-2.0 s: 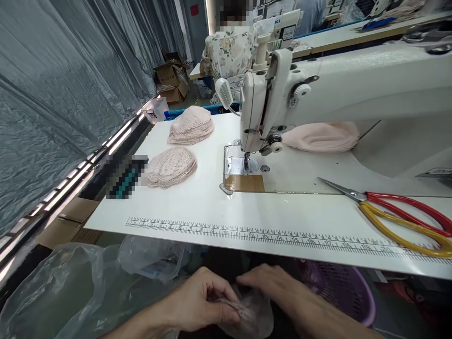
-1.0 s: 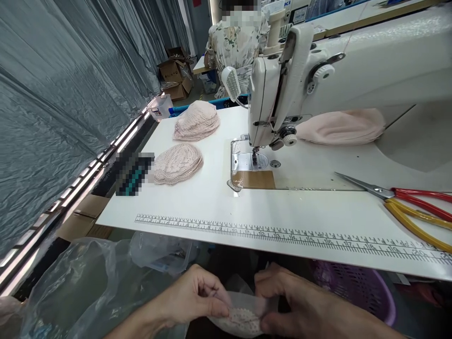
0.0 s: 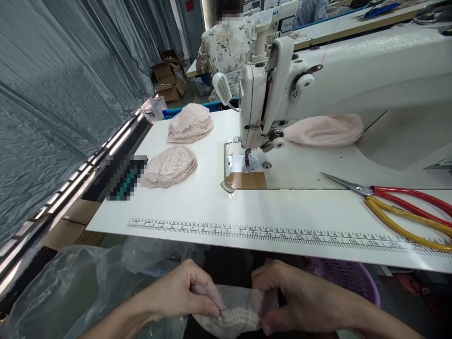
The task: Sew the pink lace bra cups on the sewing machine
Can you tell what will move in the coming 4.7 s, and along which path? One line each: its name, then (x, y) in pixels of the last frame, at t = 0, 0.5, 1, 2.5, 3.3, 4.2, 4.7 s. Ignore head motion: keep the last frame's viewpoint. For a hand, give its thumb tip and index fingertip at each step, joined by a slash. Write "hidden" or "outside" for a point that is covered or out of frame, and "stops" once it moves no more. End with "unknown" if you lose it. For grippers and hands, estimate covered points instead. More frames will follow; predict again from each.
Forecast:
pink lace bra cup with mesh lining: (237, 313) (230, 310) (203, 268) (221, 311) (226, 315) (227, 315) (230, 312)
left hand: (224, 317)/(225, 315) (220, 320)/(219, 315) (195, 261)/(194, 266) (214, 322)/(214, 314) (218, 310)/(221, 314) (214, 312)/(224, 319) (220, 323)/(226, 318)
right hand: (264, 336)/(257, 324) (257, 320)/(254, 319) (191, 325)/(188, 284) (232, 294)/(240, 303) (233, 308)/(244, 312) (238, 295)/(250, 309) (237, 296)/(250, 311)

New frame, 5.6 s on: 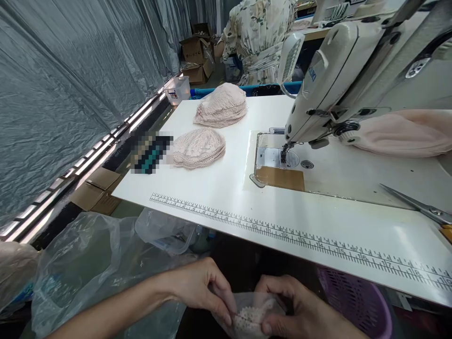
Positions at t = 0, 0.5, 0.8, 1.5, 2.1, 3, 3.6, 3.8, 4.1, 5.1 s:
pink lace bra cup with mesh lining: (251, 316) (252, 312) (252, 308) (250, 306) (250, 304) (256, 313) (255, 314) (256, 316) (256, 315) (249, 312)
left hand: (238, 335)/(239, 316) (252, 332)/(248, 317) (246, 319)/(239, 312) (253, 293)/(225, 311) (253, 317)/(248, 305) (254, 331)/(241, 317) (252, 328)/(243, 318) (252, 332)/(244, 322) (254, 333)/(246, 323) (250, 318)/(250, 314)
right hand: (261, 331)/(263, 319) (261, 323)/(257, 309) (259, 312)/(274, 317) (252, 297)/(269, 310) (247, 293)/(261, 308) (268, 305)/(270, 317) (263, 305)/(271, 324) (260, 309)/(267, 323) (259, 306)/(264, 321) unknown

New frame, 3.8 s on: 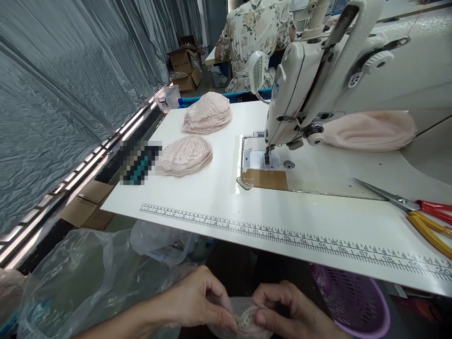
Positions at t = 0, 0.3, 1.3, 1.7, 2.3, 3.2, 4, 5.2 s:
pink lace bra cup with mesh lining: (244, 318) (245, 318) (236, 315) (204, 245) (161, 149) hidden (191, 100) (191, 100)
left hand: (243, 336)/(235, 327) (243, 337)/(237, 328) (239, 321)/(241, 318) unknown

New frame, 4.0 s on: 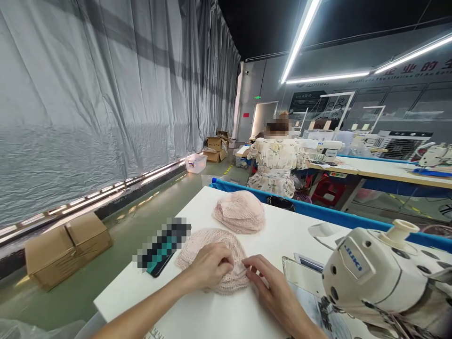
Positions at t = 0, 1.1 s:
left hand: (229, 265)/(234, 271) (225, 272)/(237, 282)
right hand: (249, 268)/(241, 269) (250, 274)/(243, 279)

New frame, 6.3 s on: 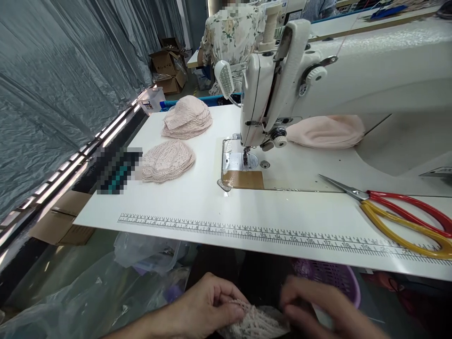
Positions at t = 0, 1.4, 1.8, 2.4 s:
pink lace cup piece: (253, 321) (240, 326) (243, 323) (241, 327)
scissors with red and yellow handles: (381, 204) hidden hidden (261, 295)
left hand: (250, 315)/(251, 318) (244, 320)/(247, 318) (245, 316)/(246, 316) (248, 325)/(253, 291)

